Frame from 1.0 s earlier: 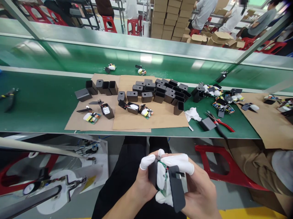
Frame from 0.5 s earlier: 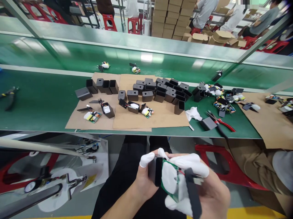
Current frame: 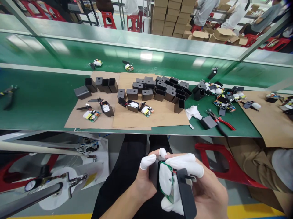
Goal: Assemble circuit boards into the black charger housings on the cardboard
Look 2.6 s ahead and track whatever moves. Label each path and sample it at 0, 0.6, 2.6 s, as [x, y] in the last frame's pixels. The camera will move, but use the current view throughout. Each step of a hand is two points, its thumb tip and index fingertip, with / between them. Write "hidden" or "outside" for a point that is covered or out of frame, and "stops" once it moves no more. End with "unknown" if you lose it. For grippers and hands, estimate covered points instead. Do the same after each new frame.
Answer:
circuit board with black plug cap: [168, 181] [165, 177] [110, 81]
right hand: [162, 199]/[171, 167] [161, 190]/[167, 168] [108, 78]/[110, 76]

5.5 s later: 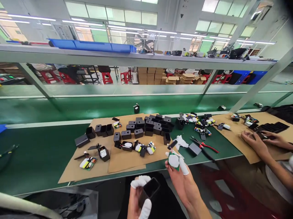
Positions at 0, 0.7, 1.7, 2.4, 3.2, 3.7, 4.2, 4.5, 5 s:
black charger housing: hidden [164, 190] [144, 210] [143, 210] [142, 208] [143, 207] [145, 203] [153, 185] [148, 186]
circuit board with black plug cap: [174, 161] [192, 191] hidden [155, 218] [150, 211] [151, 207] [147, 202] [152, 182] hidden
right hand: [181, 159]/[173, 154] [201, 213]/[188, 173] unknown

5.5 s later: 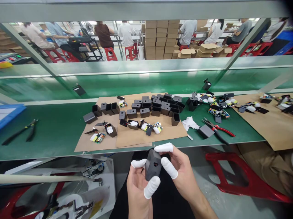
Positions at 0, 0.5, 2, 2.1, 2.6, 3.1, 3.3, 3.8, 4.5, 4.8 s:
black charger housing: [153, 165] [151, 165] [167, 131] [165, 132] [164, 133] [167, 131] [167, 131] [169, 131] [169, 131] [184, 132]
right hand: [159, 158]/[157, 151] [154, 159]/[156, 153] [170, 138]/[166, 131] [170, 139]/[166, 132] [168, 141]/[165, 136] [171, 137]/[169, 132] [170, 137]/[171, 130] [171, 136]/[172, 129] [169, 135]/[169, 130] [188, 136]/[183, 131]

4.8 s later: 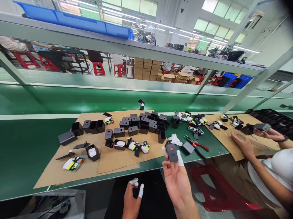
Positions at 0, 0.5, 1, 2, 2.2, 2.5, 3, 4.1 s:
black charger housing: [172, 152] [169, 153] [161, 149] [140, 102] stops
black charger housing: [144, 129] [144, 129] [144, 129] [144, 129] [144, 129] [145, 129] [149, 150] [150, 180]
circuit board with black plug cap: [145, 147] [145, 147] [145, 147] [145, 147] [145, 150] [159, 153] [171, 151] [160, 177]
right hand: [175, 155]/[171, 150] [175, 157]/[173, 151] [161, 155]/[159, 151] [146, 125]/[144, 121] [145, 154]/[143, 145] [155, 153]/[157, 142] [171, 147]/[166, 147] [159, 194]/[159, 166]

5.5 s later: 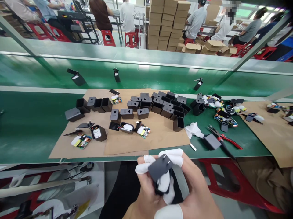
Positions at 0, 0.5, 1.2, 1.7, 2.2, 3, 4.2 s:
black charger housing: [161, 182] [152, 186] [153, 175] [152, 172] [160, 150] [169, 150] [178, 150]
circuit board with black plug cap: [164, 181] [150, 169] hidden hidden hidden [170, 148] hidden
left hand: [169, 177]/[156, 165] [150, 179]/[147, 166] [158, 200]/[143, 169] [152, 192]/[143, 169] [155, 154]/[157, 144] [153, 156]/[150, 140] [153, 155]/[149, 139]
right hand: [153, 210]/[160, 161] [159, 211]/[162, 173] [161, 180]/[155, 163] [160, 171]/[155, 162] [159, 151]/[160, 140] [167, 153]/[167, 146] [186, 157]/[180, 147]

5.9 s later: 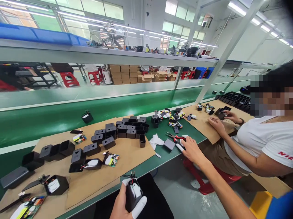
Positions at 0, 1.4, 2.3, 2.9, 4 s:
black charger housing: [133, 195] [116, 212] [119, 195] [116, 190] [122, 214]
circuit board with black plug cap: [135, 189] [116, 209] [124, 190] [126, 164] [126, 158]
red-handled pliers: [177, 139] [150, 203] [147, 184] [149, 161] [174, 140]
left hand: [141, 193]/[132, 179] outside/[117, 203] [103, 213]/[115, 202] [125, 193]/[117, 186] [128, 216]/[118, 200]
right hand: [182, 146]/[181, 145] [161, 210]/outside [149, 185]/[152, 184] [152, 161]/[153, 162] [179, 145]/[178, 146]

